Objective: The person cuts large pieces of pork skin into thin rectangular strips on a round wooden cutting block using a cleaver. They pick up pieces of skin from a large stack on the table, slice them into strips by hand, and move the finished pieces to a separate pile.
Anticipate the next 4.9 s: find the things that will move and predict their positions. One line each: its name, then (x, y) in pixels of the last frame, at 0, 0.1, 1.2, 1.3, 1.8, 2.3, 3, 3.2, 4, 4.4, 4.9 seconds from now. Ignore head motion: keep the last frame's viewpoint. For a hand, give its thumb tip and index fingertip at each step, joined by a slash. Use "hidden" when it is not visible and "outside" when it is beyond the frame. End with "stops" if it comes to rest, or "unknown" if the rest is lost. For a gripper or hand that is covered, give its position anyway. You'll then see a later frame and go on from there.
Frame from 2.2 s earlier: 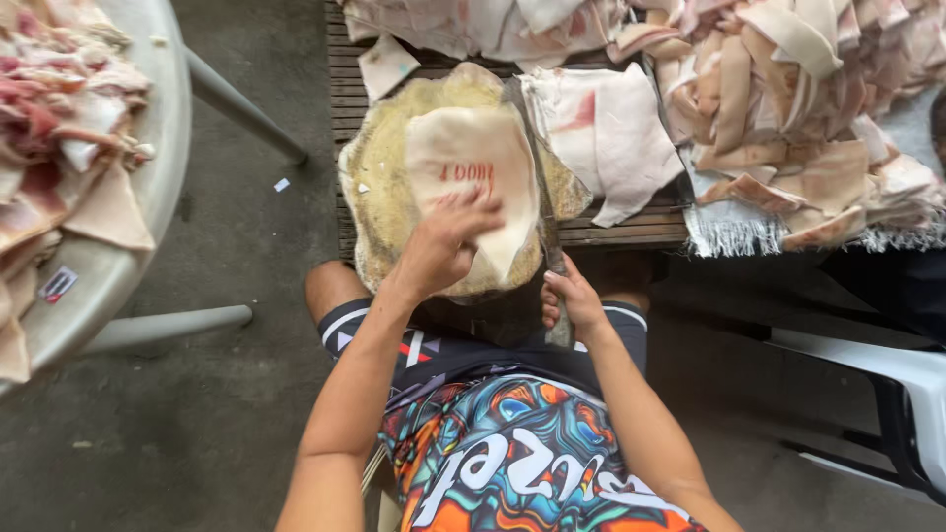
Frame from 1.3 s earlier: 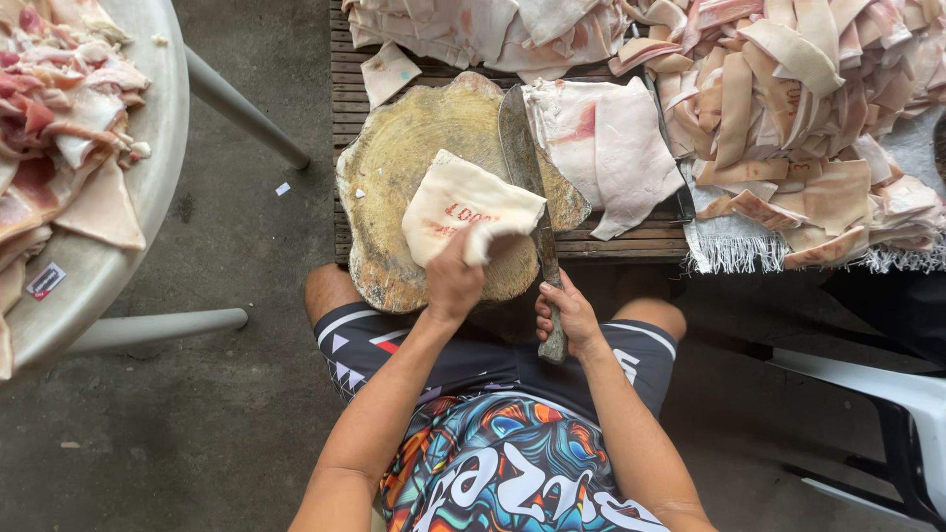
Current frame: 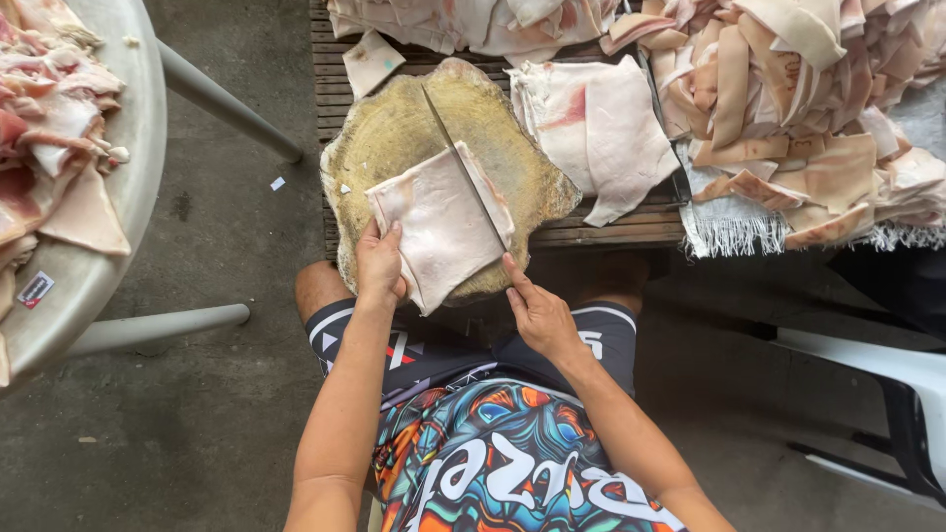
long-bladed cleaver: (473, 189) (473, 189) (469, 190) (472, 190) (479, 182) (488, 190) (455, 206) (460, 188) (475, 165) (437, 190) (453, 221)
square pork skin with red number stamp: (440, 225) (442, 225) (450, 225) (447, 222) (451, 224) (429, 243) (430, 242) (426, 243) (428, 230) (421, 229) (428, 248)
left hand: (400, 226)/(400, 208) (398, 225)/(398, 207) (417, 220)/(416, 204) (413, 218)/(414, 202) (413, 221)/(413, 206) (404, 216)/(410, 195) (381, 250)/(374, 245) (378, 241)/(371, 233) (390, 234)/(384, 224) stops
right hand: (510, 293)/(508, 254) (510, 293)/(509, 250) (512, 304)/(510, 265) (507, 292)/(505, 251) (518, 302)/(517, 264) (536, 289)/(535, 248) (507, 312)/(500, 273) (521, 314)/(517, 268) (522, 300)/(524, 258) (494, 310)/(491, 264) (496, 317)/(491, 276)

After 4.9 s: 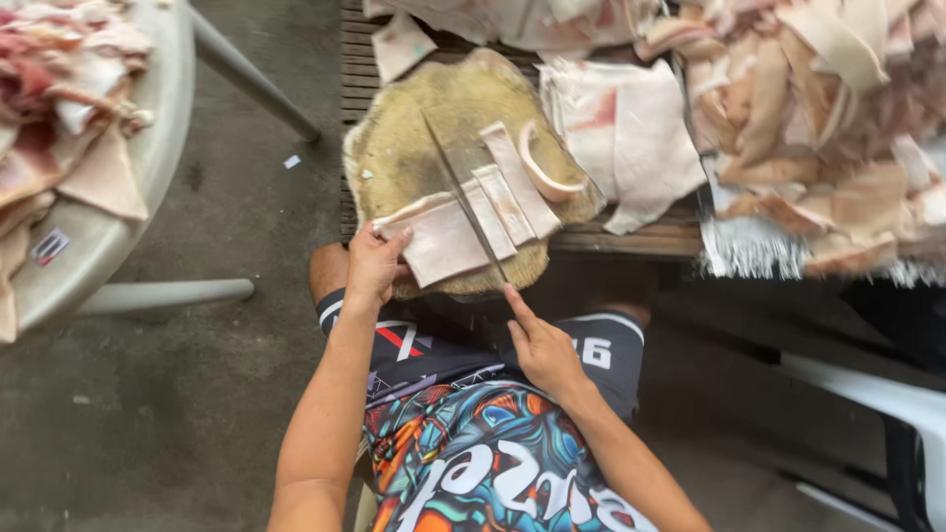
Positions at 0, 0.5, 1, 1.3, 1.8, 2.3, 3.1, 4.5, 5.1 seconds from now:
long-bladed cleaver: (471, 211) (488, 191) (496, 184) (495, 184) (471, 180) (462, 167) (468, 167) (633, 157) (592, 153)
square pork skin with red number stamp: (442, 238) (440, 232) (447, 232) (451, 233) (446, 218) (445, 217) (447, 233) hidden hidden
bunch of pork skin strips: (517, 192) (517, 192) (517, 192) (517, 192) (517, 192) (517, 192) (517, 192) (666, 138) (645, 112)
left hand: (403, 218)/(398, 206) (419, 200)/(423, 192) (416, 231)/(413, 221) (430, 227)/(423, 222) (435, 237)/(435, 242) (436, 245)/(434, 256) (428, 256)/(426, 264) (481, 244)/(568, 173) (499, 194)/(511, 154)
right hand: (507, 313)/(506, 271) (528, 297)/(533, 253) (522, 303)/(534, 255) (512, 298)/(533, 252) (517, 306)/(518, 262) (532, 330)/(539, 287) (534, 323)/(536, 273) (620, 262)/(643, 221) (598, 252)/(610, 212)

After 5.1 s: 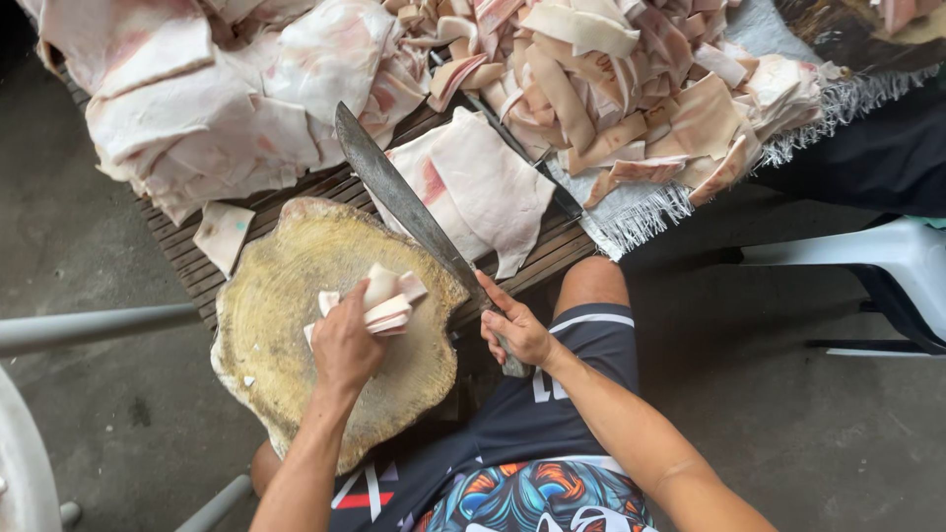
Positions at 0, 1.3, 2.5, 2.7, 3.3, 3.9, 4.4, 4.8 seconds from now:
long-bladed cleaver: (429, 236) outside (417, 217) (418, 269) (411, 271) (371, 323) (370, 306) (356, 289)
tapered pork skin piece: (492, 186) (492, 186) (361, 285) (331, 335) (368, 358) (373, 368) (364, 348) (358, 346)
left hand: (374, 318)/(362, 278) (506, 48)/(498, 34) (408, 371)/(402, 339) (344, 366)/(338, 340) (343, 396)/(281, 398) (345, 417)/(316, 426) (315, 382)/(290, 383) (306, 379)/(284, 382)
right hand: (486, 319)/(477, 274) (625, 102)/(650, 62) (476, 309)/(470, 259) (477, 343)/(469, 294) (497, 364)/(481, 317) (477, 380)/(451, 346) (467, 387)/(442, 350) (481, 391)/(460, 363)

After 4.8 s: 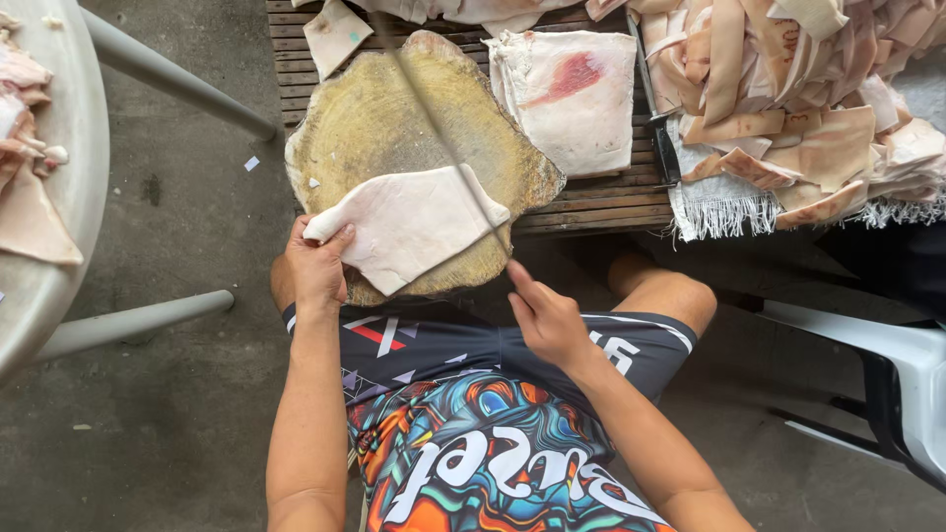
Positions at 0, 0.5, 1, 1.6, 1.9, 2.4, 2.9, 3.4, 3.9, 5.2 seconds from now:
long-bladed cleaver: (451, 155) (452, 179) (479, 162) (450, 161) (412, 188) (412, 187) (473, 181) (441, 175) (446, 195) (472, 157)
tapered pork skin piece: (409, 223) (407, 229) (398, 212) (396, 226) (382, 224) (387, 221) (414, 231) (413, 225) (414, 235) (423, 206)
left hand: (352, 230)/(332, 223) (353, 229)/(328, 205) (350, 231)/(332, 212) (359, 222)/(335, 193) (354, 219)/(339, 195) (359, 222)/(345, 197) (356, 247)/(358, 239) (384, 242)/(367, 222) (385, 245)/(372, 225) (396, 211)/(397, 213)
right hand: (515, 302)/(514, 264) (502, 298)/(502, 257) (528, 331)/(541, 282) (501, 287)/(499, 245) (468, 296)/(461, 255) (486, 303)/(474, 264) (508, 278)/(510, 230) (499, 299)/(498, 260) (491, 300)/(490, 257) (521, 323)/(532, 280)

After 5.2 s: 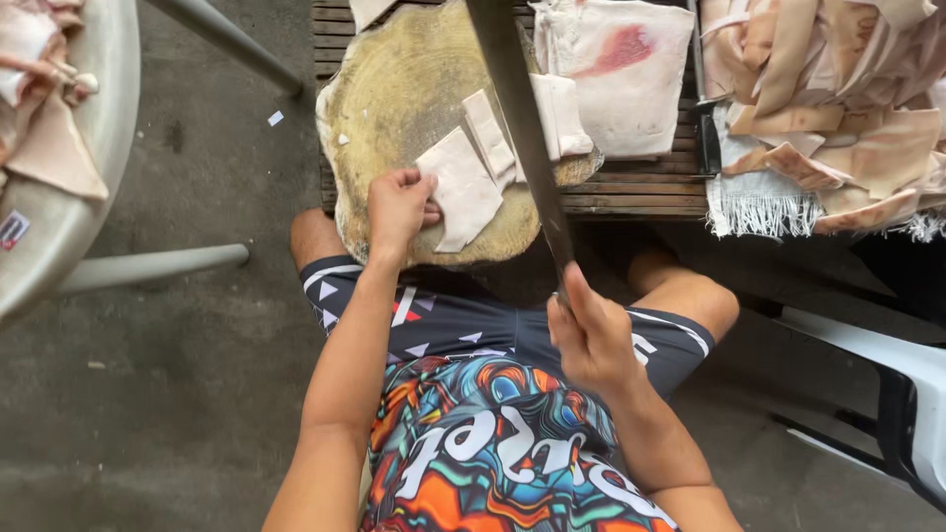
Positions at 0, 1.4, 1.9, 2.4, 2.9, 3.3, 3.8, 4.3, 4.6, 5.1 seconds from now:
long-bladed cleaver: (529, 140) (582, 130) (637, 145) (549, 138) (529, 139) (617, 95) outside outside (711, 20) (716, 44)
tapered pork skin piece: (458, 186) (489, 212) hidden hidden hidden hidden hidden hidden hidden hidden
square pork skin with red patch: (618, 75) (618, 75) (618, 75) (618, 75) (618, 75) (618, 75) (618, 75) (590, 88) (608, 88) (621, 61)
bunch of pork skin strips: (535, 126) (535, 126) (513, 187) (496, 171) (499, 159) (550, 86) outside hidden hidden hidden
left hand: (431, 188)/(431, 190) (470, 209)/(498, 161) (501, 212)/(539, 147) (457, 235)/(512, 159) (482, 181)/(506, 161) (564, 112)/(555, 103) outside (571, 75)/(536, 26) (589, 65)/(544, 34) (621, 39)/(620, 30)
right hand: (554, 317)/(577, 275) (581, 273)/(606, 227) (608, 260)/(641, 220) (561, 245)/(572, 202) (568, 227)/(565, 192) (643, 202)/(651, 161) (944, 81)/outside (717, 97)/(739, 66) (675, 119)/(708, 93) (672, 157)/(709, 123)

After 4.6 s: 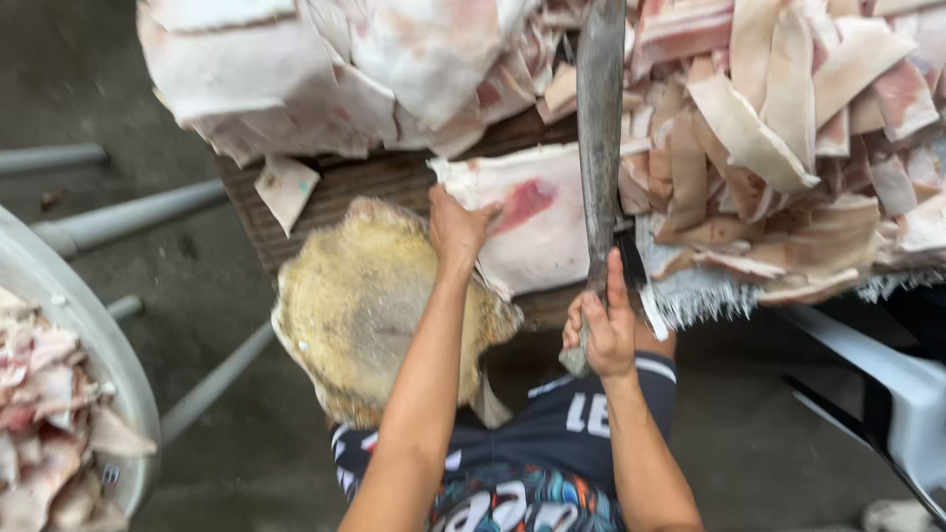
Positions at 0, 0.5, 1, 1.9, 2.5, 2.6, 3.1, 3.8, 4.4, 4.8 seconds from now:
long-bladed cleaver: (599, 170) (607, 217) (625, 328) (624, 347) (483, 390) (456, 424) (423, 489) (456, 400) (422, 474) (451, 429)
square pork skin with red patch: (525, 216) (518, 246) (532, 398) (527, 463) (417, 412) (409, 409) (412, 410) (396, 415) (413, 410) (416, 413)
left hand: (496, 209)/(440, 191) (508, 238)/(505, 223) (464, 444)/(484, 444) (508, 487)/(530, 482) (371, 429)/(367, 413) (363, 419)/(358, 402) (363, 416)/(357, 397) (358, 417)/(355, 399) (370, 408)/(354, 383) (381, 403)/(364, 379)
right hand: (587, 303)/(617, 255) (595, 342)/(623, 298) (612, 435)/(639, 393) (616, 432)/(641, 393) (547, 475)/(541, 439) (535, 500)/(526, 478) outside (522, 466)/(514, 439) outside (507, 491)/(497, 465)

